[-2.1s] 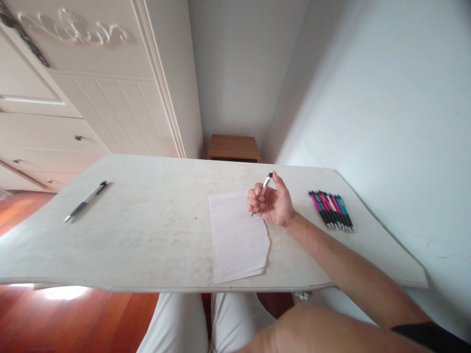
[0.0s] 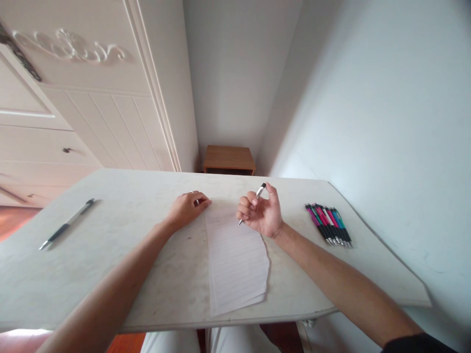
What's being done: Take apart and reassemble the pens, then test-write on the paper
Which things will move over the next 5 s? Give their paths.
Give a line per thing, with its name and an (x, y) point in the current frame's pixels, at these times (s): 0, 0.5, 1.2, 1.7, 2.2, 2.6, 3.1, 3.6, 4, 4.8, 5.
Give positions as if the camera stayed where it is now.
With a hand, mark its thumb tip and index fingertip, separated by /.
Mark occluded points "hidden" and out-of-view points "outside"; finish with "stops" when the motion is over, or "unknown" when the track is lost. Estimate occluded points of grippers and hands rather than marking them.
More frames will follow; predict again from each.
white pen with black grip: (254, 201) (256, 205) (254, 205) (251, 202) (253, 203) (251, 209) (252, 209) (249, 210) (245, 211) stops
left hand: (209, 202)/(208, 206) (212, 211)/(209, 210) stops
right hand: (265, 182)/(262, 204) (267, 184)/(265, 208) (268, 182)/(256, 205) (253, 191)/(242, 201) (250, 192)/(252, 193) (266, 184)/(251, 205) (267, 184)/(252, 199) (253, 190)/(237, 205) (231, 216)/(232, 212) (229, 219)/(229, 219) (230, 218)/(229, 219)

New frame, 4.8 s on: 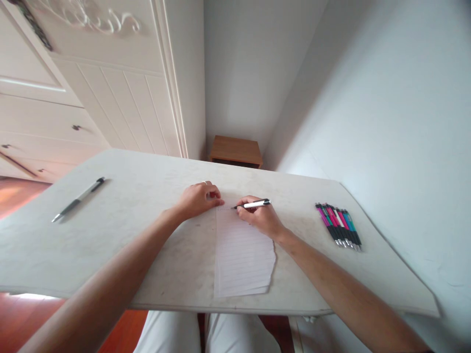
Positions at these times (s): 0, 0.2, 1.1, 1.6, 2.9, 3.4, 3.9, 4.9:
white pen with black grip: (252, 205) (252, 204) (253, 204) (256, 203) (257, 202) (258, 200) stops

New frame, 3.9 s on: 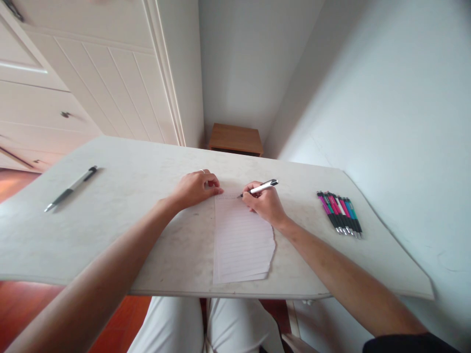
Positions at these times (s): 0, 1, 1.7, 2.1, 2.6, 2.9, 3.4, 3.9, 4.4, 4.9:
white pen with black grip: (258, 189) (260, 188) (265, 185) (263, 187) (263, 186) (265, 186) (265, 185) (270, 183) (283, 173) (284, 176)
right hand: (243, 195)/(244, 197) (245, 196)/(245, 197) (251, 191)/(250, 193) (249, 194)/(248, 195) (249, 195)/(249, 196) (251, 192)/(251, 194) (251, 194)/(251, 195) (255, 186)/(256, 189) (268, 177)/(268, 176) (299, 157)/(275, 172)

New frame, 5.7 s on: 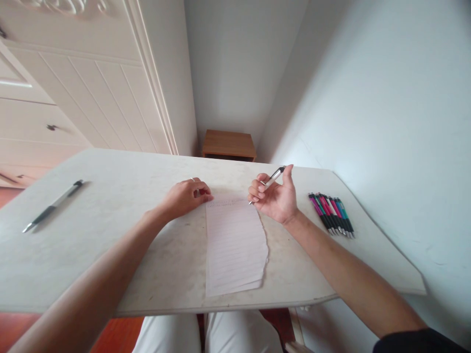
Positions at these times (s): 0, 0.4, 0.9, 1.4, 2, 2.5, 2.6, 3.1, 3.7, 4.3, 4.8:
white pen with black grip: (268, 183) (264, 190) (283, 184) (309, 207) (317, 213) stops
white pen barrel with black clip: (68, 193) (68, 193) (68, 193) (68, 193) (68, 193) (68, 193) (68, 193) (68, 193) (68, 190) (92, 190) (150, 187)
left hand: (212, 196)/(208, 197) (212, 195)/(208, 198) (211, 194)/(207, 197) (212, 192)/(207, 196) (211, 193)/(207, 196) (210, 194)/(206, 195) (210, 195)/(207, 197) (190, 184)/(191, 187) (70, 198)/(60, 184) (84, 201)/(84, 192) unknown
right hand: (290, 163)/(262, 181) (270, 166)/(255, 178) (271, 185)/(278, 194) (295, 195)/(298, 193) (295, 195)/(299, 187) (267, 191)/(266, 191) (262, 193)/(260, 192) (258, 195)/(257, 192) stops

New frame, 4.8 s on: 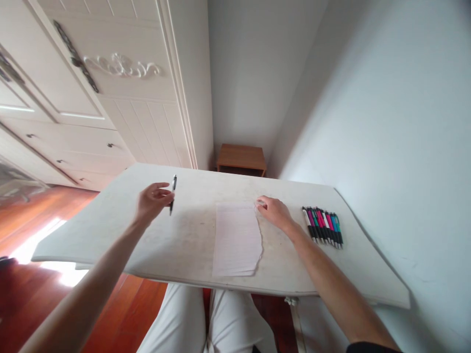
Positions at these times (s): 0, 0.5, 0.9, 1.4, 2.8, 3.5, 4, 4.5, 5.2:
white pen barrel with black clip: (179, 195) (222, 195) (226, 202) stops
black pen grip section with refill: hidden (239, 204) (243, 204) (248, 199) (248, 201) stops
right hand: (258, 205)/(257, 202) (248, 205)/(245, 208) (247, 204)/(247, 211) (254, 196)/(256, 207) (250, 202)/(249, 205) stops

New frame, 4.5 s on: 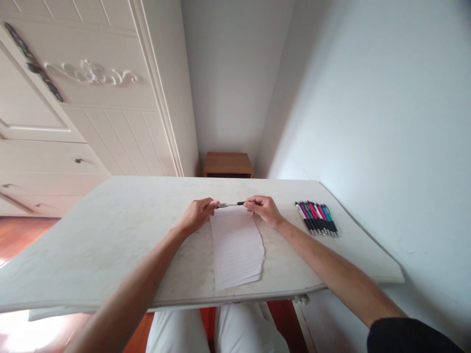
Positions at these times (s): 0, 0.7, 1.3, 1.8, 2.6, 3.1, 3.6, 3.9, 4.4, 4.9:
white pen barrel with black clip: (224, 205) (224, 203) (224, 206) (224, 203) (224, 205) (222, 202) (214, 201) (208, 204) stops
left hand: (219, 203)/(217, 210) (221, 206)/(217, 206) (218, 201)/(210, 215) (220, 205)/(218, 208) (220, 204)/(217, 211) (215, 200)/(212, 211) (211, 203)/(210, 204) (206, 203)/(207, 204) (204, 203)/(207, 204) (199, 202)/(207, 201)
right hand: (245, 205)/(243, 205) (245, 204)/(245, 207) (244, 204)/(245, 208) (245, 203)/(246, 207) (246, 203)/(246, 207) (247, 201)/(247, 206) (251, 198)/(251, 204) (253, 198)/(254, 202) (250, 209)/(249, 209) (251, 210)/(249, 210)

